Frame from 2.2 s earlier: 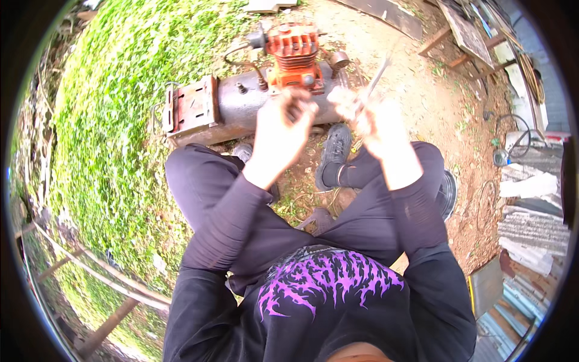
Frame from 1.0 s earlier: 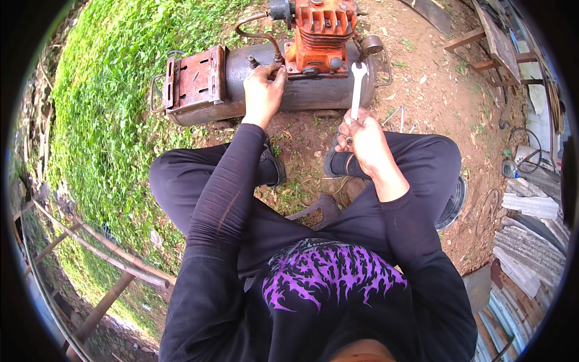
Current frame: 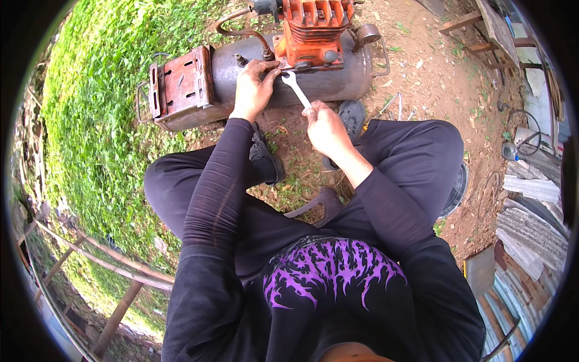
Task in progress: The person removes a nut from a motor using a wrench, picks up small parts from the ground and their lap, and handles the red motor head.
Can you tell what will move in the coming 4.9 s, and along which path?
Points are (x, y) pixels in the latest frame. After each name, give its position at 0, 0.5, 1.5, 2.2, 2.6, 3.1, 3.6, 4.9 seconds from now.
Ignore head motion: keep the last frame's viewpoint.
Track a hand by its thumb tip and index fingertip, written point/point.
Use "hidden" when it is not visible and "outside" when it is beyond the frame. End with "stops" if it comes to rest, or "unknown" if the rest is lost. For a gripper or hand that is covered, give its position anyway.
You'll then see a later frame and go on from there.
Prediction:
silver combination wrench: (301, 97) (307, 99) (349, 93) (406, 72) (432, 72) (426, 72) stops
right hand: (311, 110)/(309, 111) (317, 114)/(314, 116) (358, 110)/(353, 112) (405, 89)/(398, 87) (428, 87)/(420, 84) (425, 89)/(415, 86) (424, 89)/(417, 89) (422, 94)/(413, 88)

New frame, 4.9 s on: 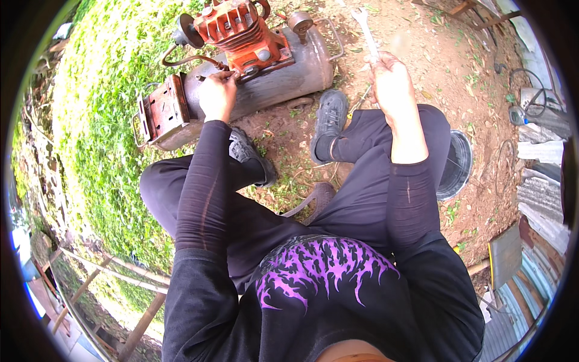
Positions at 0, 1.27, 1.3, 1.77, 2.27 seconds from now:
silver combination wrench: (369, 40) (438, 127) (438, 127) (425, 134) (540, 164)
left hand: (238, 74)/(232, 75) (367, 75)/(363, 72) (369, 76)/(364, 72) (303, 35)/(309, 25) (127, 81)/(133, 65)
right hand: (374, 64)/(367, 61) (431, 131)/(427, 135) (430, 133)/(426, 136) (419, 140)/(414, 142) (529, 169)/(523, 167)

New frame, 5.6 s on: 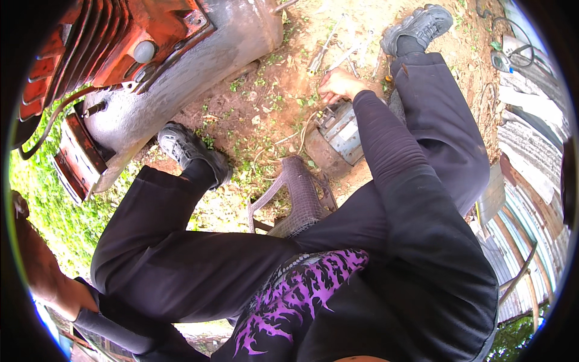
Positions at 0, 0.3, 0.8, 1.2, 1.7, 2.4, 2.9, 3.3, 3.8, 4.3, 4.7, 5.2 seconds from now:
small metal bolt: hidden hidden (207, 22) (220, 12) (220, 10) (217, 16) (219, 17) (216, 16) (218, 18) hidden hidden hidden
right hand: (319, 90)/(322, 92) (318, 84)/(316, 85) (218, 19)/(217, 11) (221, 12)/(222, 4) (223, 10)/(223, 4) (214, 17)/(222, 5) (214, 25)/(217, 9) (211, 24)/(220, 13) (222, 24)/(223, 6) (345, 56)/(346, 57) (332, 87)/(329, 86) (324, 97)/(327, 94)

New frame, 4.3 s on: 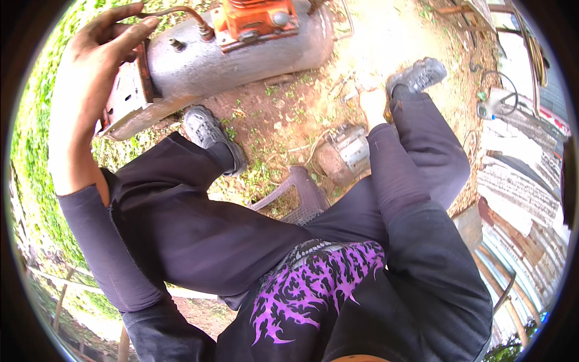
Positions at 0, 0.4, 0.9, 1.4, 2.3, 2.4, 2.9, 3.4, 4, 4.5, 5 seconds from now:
small metal bolt: hidden hidden hidden hidden (219, 57) (219, 56) hidden hidden (216, 41) stops
left hand: (148, 24)/(141, 12) (112, 33)/(121, 20) (134, 17)/(135, 15) (147, 17)/(138, 20) (216, 57)/(218, 60) (216, 56)/(219, 60) (210, 41)/(215, 44) (211, 40)/(212, 42) (216, 43)/(211, 38) (215, 47)/(209, 41) (219, 50)/(208, 41)
right hand: (354, 87)/(355, 89) (337, 114)/(334, 113) (329, 122)/(331, 120) (325, 117)/(329, 117) (225, 50)/(237, 44) (225, 53)/(234, 45) (294, 100)/(289, 78) (327, 102)/(323, 78) (332, 101)/(332, 74) (333, 97)/(333, 70) (336, 97)/(334, 69)

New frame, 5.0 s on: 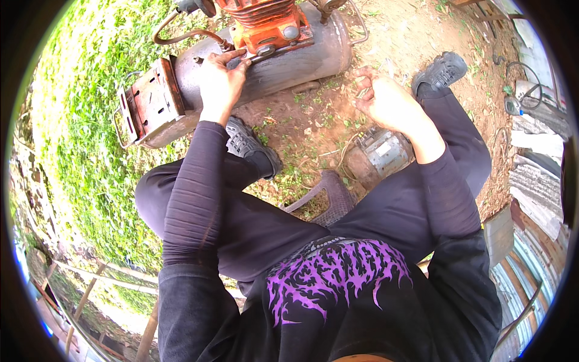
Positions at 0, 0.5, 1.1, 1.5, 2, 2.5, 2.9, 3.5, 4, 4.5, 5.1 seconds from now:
grey electric motor: (378, 157) (378, 157) (378, 157) (378, 157) (378, 157) (373, 160) (374, 158) (371, 162) (385, 176) (381, 156) (369, 162)
left hand: (250, 61)/(239, 53) (248, 64)/(238, 55) (249, 49)/(238, 50) (243, 54)/(239, 50) (235, 58)/(233, 51) (231, 89)/(227, 69) (250, 80)/(230, 53) (235, 76)/(217, 54) (226, 67)/(215, 49) (227, 57)/(216, 46) (222, 72)/(219, 59)
right hand: (361, 103)/(359, 76) (364, 101)/(362, 74) (371, 95)/(373, 69) (385, 94)/(384, 71) (375, 89)/(380, 86) (371, 140)/(367, 131) (370, 145)/(368, 134) (358, 142)/(366, 134) (375, 168)/(379, 159) (357, 148)/(357, 144) (380, 107)/(382, 110)

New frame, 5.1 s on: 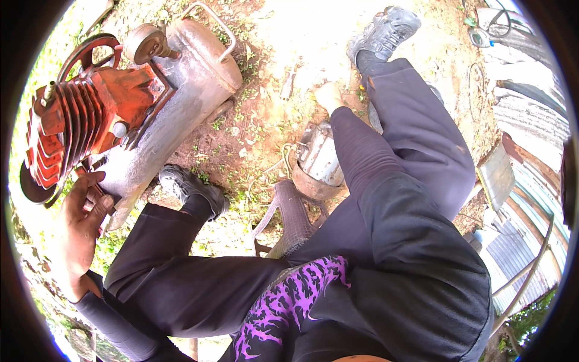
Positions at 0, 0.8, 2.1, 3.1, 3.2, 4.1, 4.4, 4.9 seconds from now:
left hand: (103, 198)/(99, 176) (103, 199)/(94, 172) (108, 201)/(100, 171) (114, 191)/(101, 167) (112, 189)/(100, 165) stops
right hand: (316, 90)/(321, 91) (317, 81)/(316, 81) (298, 112)/(301, 106) (294, 103)/(292, 103) (295, 107)/(294, 107) (321, 91)/(323, 87) (320, 85)/(323, 84) (323, 76)/(322, 73)

